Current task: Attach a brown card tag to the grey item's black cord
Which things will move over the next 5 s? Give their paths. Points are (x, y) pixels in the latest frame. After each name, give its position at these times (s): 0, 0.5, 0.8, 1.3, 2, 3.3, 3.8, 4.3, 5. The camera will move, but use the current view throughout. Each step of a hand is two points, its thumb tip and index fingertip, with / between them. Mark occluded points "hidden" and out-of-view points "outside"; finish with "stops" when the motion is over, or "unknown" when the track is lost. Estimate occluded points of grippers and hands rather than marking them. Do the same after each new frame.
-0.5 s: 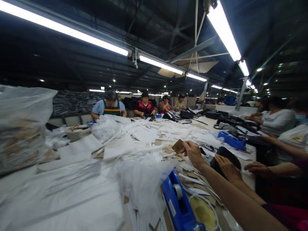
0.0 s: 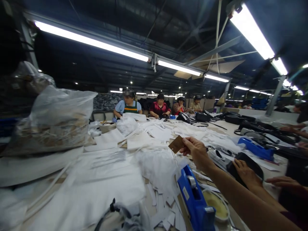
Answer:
black bag with grey plastic-wrapped straps: (123, 222) (123, 222) (123, 222) (123, 222) (123, 222) (123, 222) (123, 222) (123, 222) outside
brown card tag with string: (176, 144) (142, 176) (132, 190) (145, 221) (162, 216) outside outside (144, 212) (143, 213)
right hand: (182, 138)/(182, 142) (149, 164)/(150, 170) (141, 173)/(142, 182) (156, 202)/(152, 209) (166, 224)/(171, 219) outside (138, 207)/(141, 212) (133, 188)/(135, 190) (122, 206)/(126, 206)

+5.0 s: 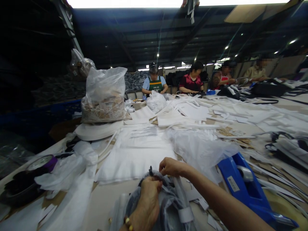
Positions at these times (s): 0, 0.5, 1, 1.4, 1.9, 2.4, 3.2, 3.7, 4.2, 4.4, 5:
black bag with grey plastic-wrapped straps: (158, 212) (158, 214) (157, 220) (157, 221) (157, 223) (156, 221) (155, 220) (155, 221) (155, 223) (155, 221) (157, 224)
brown card tag with string: (178, 188) (179, 189) (180, 188) (179, 187) (179, 184) (178, 185) (177, 190) (176, 191) (172, 187) (167, 180) (162, 192)
left hand: (162, 185)/(165, 177) (163, 185)/(163, 177) (158, 190)/(159, 182) (152, 191)/(156, 187) (151, 188)/(157, 185) (156, 186)/(157, 188) (148, 179)/(153, 177) (152, 182)/(155, 182) (155, 181)/(154, 182) (155, 180)/(155, 180) (151, 184)/(155, 187)
right hand: (157, 175)/(161, 175) (158, 177)/(160, 176) (165, 171)/(162, 172) (162, 172)/(163, 168) (157, 175)/(158, 167) (157, 177)/(159, 172) (157, 180)/(151, 179) (156, 180)/(154, 177) (157, 181)/(154, 173) (157, 172)/(159, 170) (163, 197)/(161, 188)

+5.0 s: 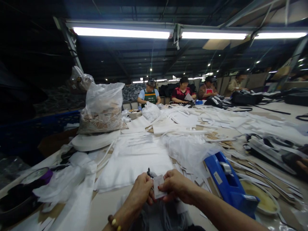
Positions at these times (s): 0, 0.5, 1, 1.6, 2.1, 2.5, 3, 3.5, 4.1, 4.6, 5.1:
brown card tag with string: (159, 187) (156, 185) (157, 185) (158, 188) (158, 188) (158, 184) (157, 191) (155, 196) (154, 209) (162, 181) (166, 167)
left hand: (150, 182)/(153, 184) (154, 190)/(150, 193) (152, 191)/(154, 190) (153, 188)/(158, 186) (156, 191)/(155, 186) (159, 193)/(155, 187) (154, 200)/(155, 193) (150, 211)/(152, 202) (148, 221)/(151, 213) (149, 176)/(153, 171) (153, 178)/(156, 181)
right hand: (160, 190)/(159, 183) (157, 185)/(158, 184) (154, 178)/(154, 181) (156, 183)/(159, 182) (158, 179)/(157, 182) (161, 174)/(160, 182) (163, 177)/(165, 178) (155, 175)/(158, 177) (164, 185)/(152, 182) (162, 180)/(156, 181) (160, 171)/(161, 174)

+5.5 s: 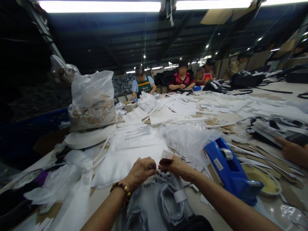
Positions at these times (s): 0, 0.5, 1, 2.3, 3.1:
brown card tag with string: (166, 158) (166, 159) (162, 161) hidden (163, 168)
left hand: (156, 172)/(155, 172) (156, 173)/(159, 174) (154, 174)/(158, 176) (156, 176)/(155, 180) (151, 162)/(147, 169)

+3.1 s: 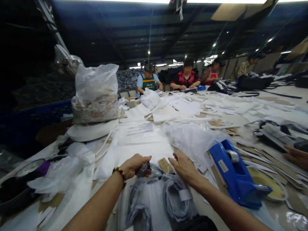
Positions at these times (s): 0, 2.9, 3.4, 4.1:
black bag with grey plastic-wrapped straps: (155, 207) (159, 188) stops
small translucent white wrapping sheet: hidden (209, 163) (214, 181) (224, 179)
right hand: (171, 159)/(172, 156) (217, 165)/(216, 176) (216, 204)/(221, 218) (233, 193)/(235, 204)

